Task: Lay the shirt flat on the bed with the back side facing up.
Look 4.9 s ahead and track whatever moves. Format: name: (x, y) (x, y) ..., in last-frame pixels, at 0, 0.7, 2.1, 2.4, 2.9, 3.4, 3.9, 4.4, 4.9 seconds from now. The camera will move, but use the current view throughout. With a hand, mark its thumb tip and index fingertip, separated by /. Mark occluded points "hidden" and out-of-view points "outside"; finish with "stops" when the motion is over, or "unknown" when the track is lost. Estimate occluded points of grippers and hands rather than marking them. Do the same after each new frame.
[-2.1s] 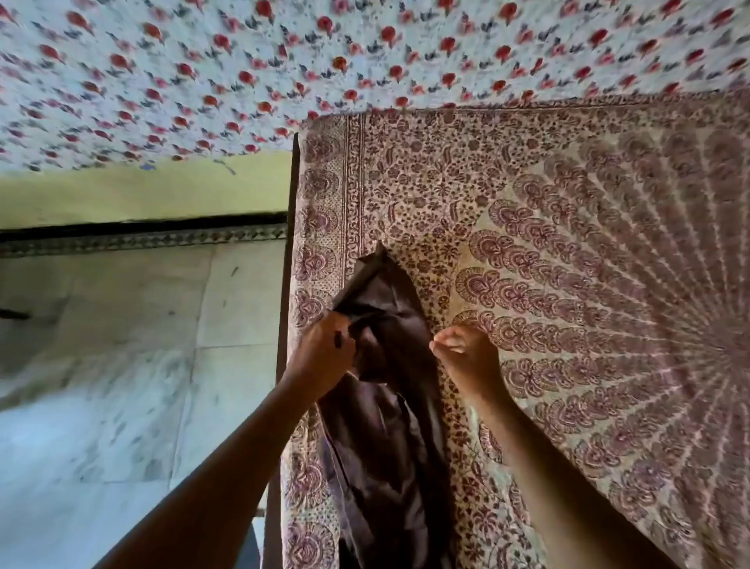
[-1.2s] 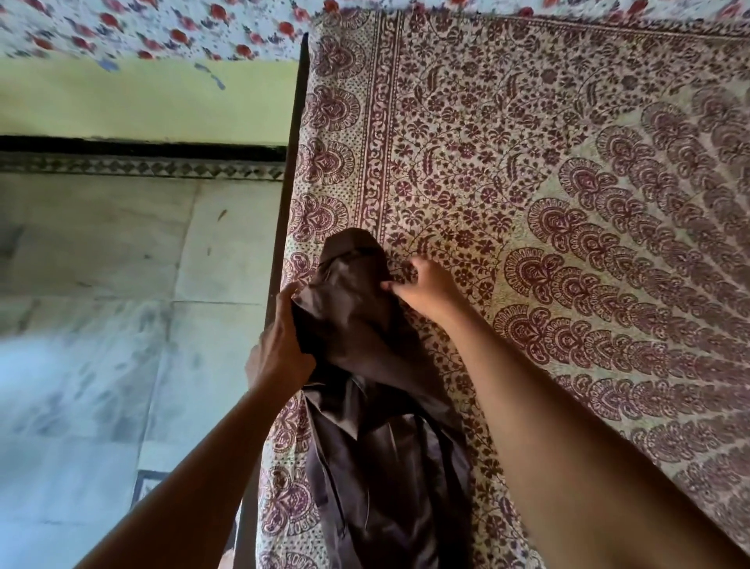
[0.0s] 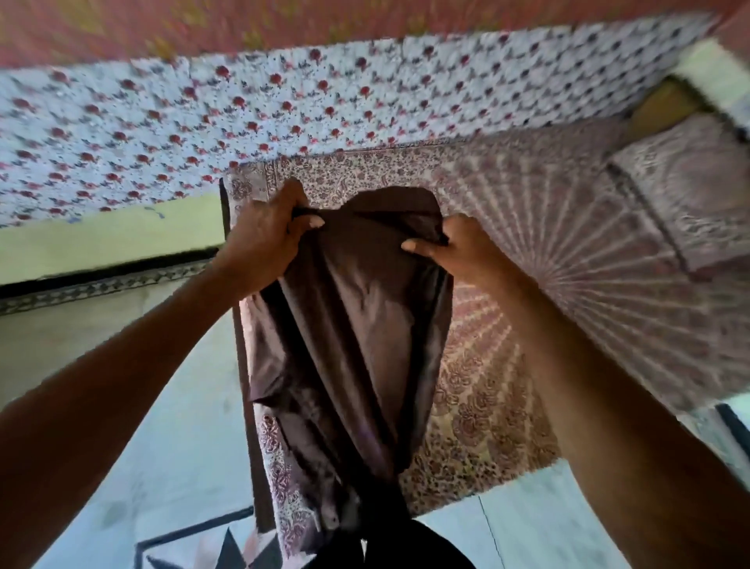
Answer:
dark brown long-sleeved shirt: (352, 346) (570, 269) (744, 290) outside (697, 314) (569, 294) (504, 283) (488, 292) (488, 292)
left hand: (317, 214)/(300, 207) (539, 91)/(483, 59) (611, 211)/(648, 211) outside/(728, 274) (587, 249)/(611, 236) (488, 246)/(486, 218) (437, 229)/(429, 213) (469, 254)/(458, 240) (469, 280)/(453, 267)
right hand: (405, 244)/(446, 254) (640, 215)/(665, 185) outside outside outside (611, 227)/(603, 208) (518, 219)/(522, 190) (488, 247)/(489, 231) (492, 277)/(494, 257)

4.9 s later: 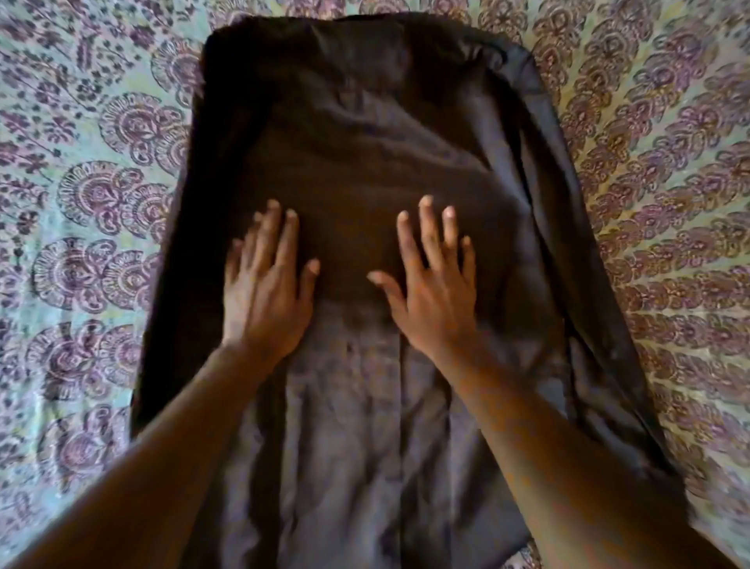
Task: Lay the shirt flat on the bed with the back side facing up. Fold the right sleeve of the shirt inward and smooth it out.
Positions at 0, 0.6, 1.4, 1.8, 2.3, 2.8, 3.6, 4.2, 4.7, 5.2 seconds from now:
dark brown long-sleeved shirt: (375, 305) (375, 305) (375, 305) (367, 303) (386, 316) (378, 311) (364, 346) (359, 366) (377, 328) (373, 332)
left hand: (311, 269)/(286, 223) (336, 413)/(320, 358) (376, 536)/(346, 463) (394, 537)/(360, 469) (392, 535)/(362, 466) (395, 537)/(363, 466) outside/(204, 538) outside (205, 487)/(200, 491) outside/(378, 535)
right hand: (375, 274)/(408, 222) (360, 419)/(390, 359) (525, 503)/(582, 479) (475, 542)/(499, 526) (567, 568)/outside (575, 509)/(595, 498) (461, 512)/(502, 475) outside outside/(408, 558) outside

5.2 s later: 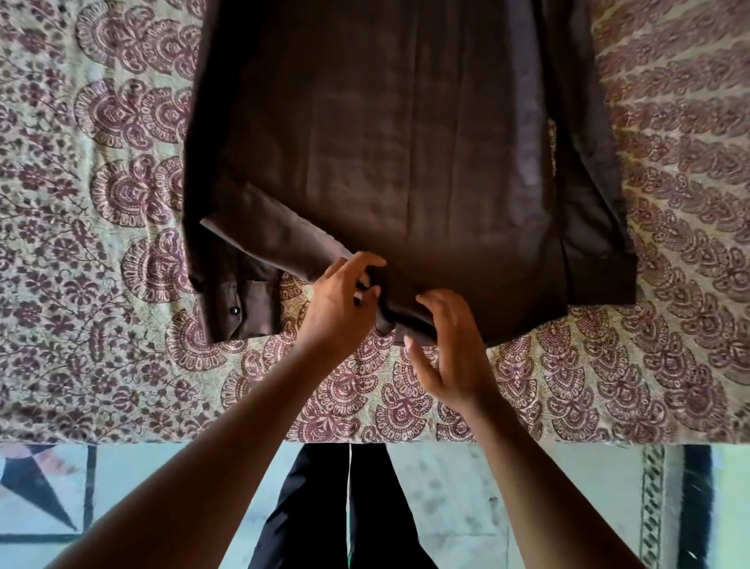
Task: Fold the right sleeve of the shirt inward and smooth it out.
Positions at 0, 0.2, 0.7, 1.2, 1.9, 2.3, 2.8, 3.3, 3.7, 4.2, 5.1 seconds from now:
dark brown long-sleeved shirt: (387, 117) (389, 118) (386, 119) (387, 121) (390, 116) (380, 110) (380, 110) (380, 110) (380, 110) (380, 110) (390, 89)
left hand: (372, 292)/(384, 264) (376, 291)/(365, 276) (379, 347)/(371, 337) (349, 297)/(371, 258) (289, 337)/(262, 329) (316, 307)/(288, 256) (353, 328)/(336, 221) (350, 318)/(344, 202) (375, 301)/(383, 201) (443, 206)/(459, 155) (510, 147)/(514, 29)
right hand: (412, 334)/(417, 298) (420, 355)/(414, 323) (424, 331)/(415, 326) (420, 344)/(406, 309) (379, 339)/(376, 312) (349, 341)/(345, 295) (355, 295)/(379, 242) (469, 313)/(507, 275) (491, 253)/(531, 235) (500, 198)/(536, 168) (624, 102)/(628, 104)

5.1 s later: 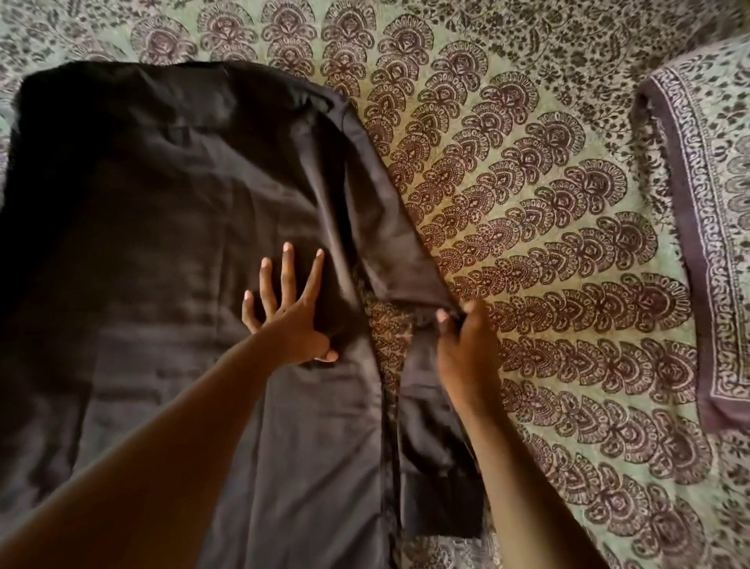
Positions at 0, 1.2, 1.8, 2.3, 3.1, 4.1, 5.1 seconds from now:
dark brown long-sleeved shirt: (193, 317) (194, 308) (196, 296) stops
left hand: (336, 362)/(319, 252) (334, 361)/(316, 248) (335, 360)/(320, 251) (339, 455)/(323, 393) (335, 533)/(314, 464) outside/(326, 492) outside/(275, 523)
right hand: (445, 316)/(453, 315) (401, 198)/(433, 204) (390, 312)/(386, 268) (350, 331)/(358, 285) (347, 429)/(352, 373) (392, 557)/(391, 474) (346, 533)/(347, 471)

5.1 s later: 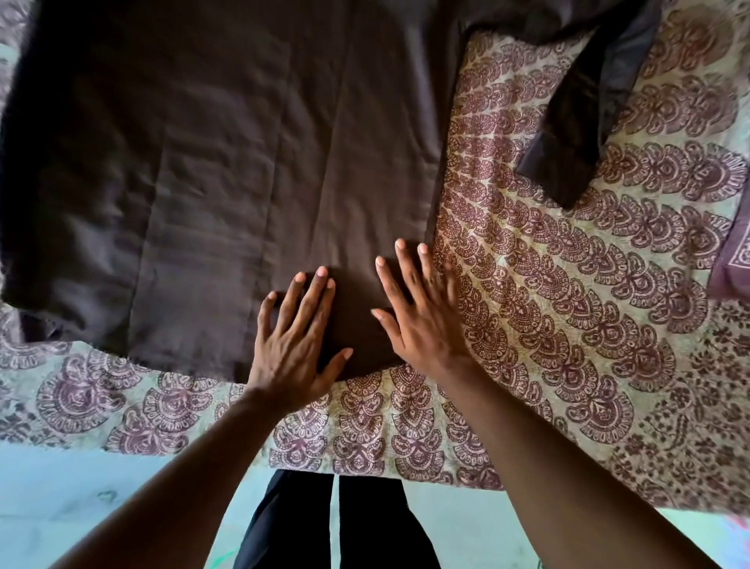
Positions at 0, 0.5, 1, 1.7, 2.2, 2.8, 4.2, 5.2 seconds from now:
dark brown long-sleeved shirt: (246, 117) (246, 117) (246, 117) (255, 115) (278, 113) (264, 113) (422, 25) (288, 76)
left hand: (345, 344)/(324, 283) (357, 338)/(356, 276) (446, 237)/(440, 185) (505, 178)/(494, 111) (507, 182)/(492, 115) (513, 179)/(489, 114) (655, 42)/(632, 25) outside
right hand: (379, 308)/(387, 262) (396, 335)/(405, 290) (525, 231)/(539, 209) (705, 57)/(706, 37) (661, 102)/(666, 76) (615, 119)/(626, 95) outside outside

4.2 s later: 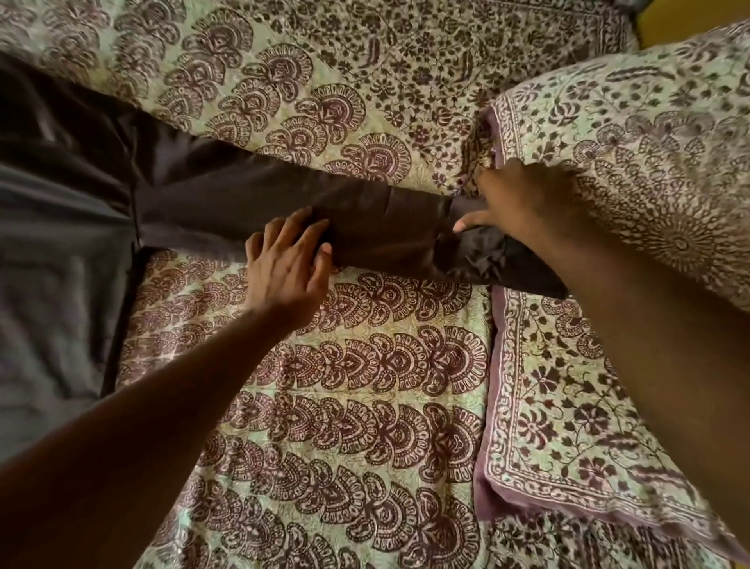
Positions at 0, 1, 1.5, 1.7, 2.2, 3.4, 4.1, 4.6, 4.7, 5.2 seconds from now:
dark brown long-sleeved shirt: (76, 252) outside outside outside outside (103, 236) (86, 250) outside stops
left hand: (328, 249)/(324, 223) (150, 186)/(140, 149) (151, 188)/(138, 145) (155, 200)/(138, 144) (162, 202)/(137, 142) (360, 253)/(348, 195) (363, 272)/(351, 211) (172, 188)/(172, 141) (164, 186)/(165, 144) (193, 200)/(179, 147)
right hand: (456, 235)/(491, 196) (229, 197)/(253, 155) (271, 194)/(319, 162) (168, 183)/(172, 122) (288, 206)/(340, 179) (525, 273)/(522, 263) (507, 292)/(505, 286) (234, 206)/(256, 192) (202, 199)/(217, 176) (245, 215)/(264, 172)

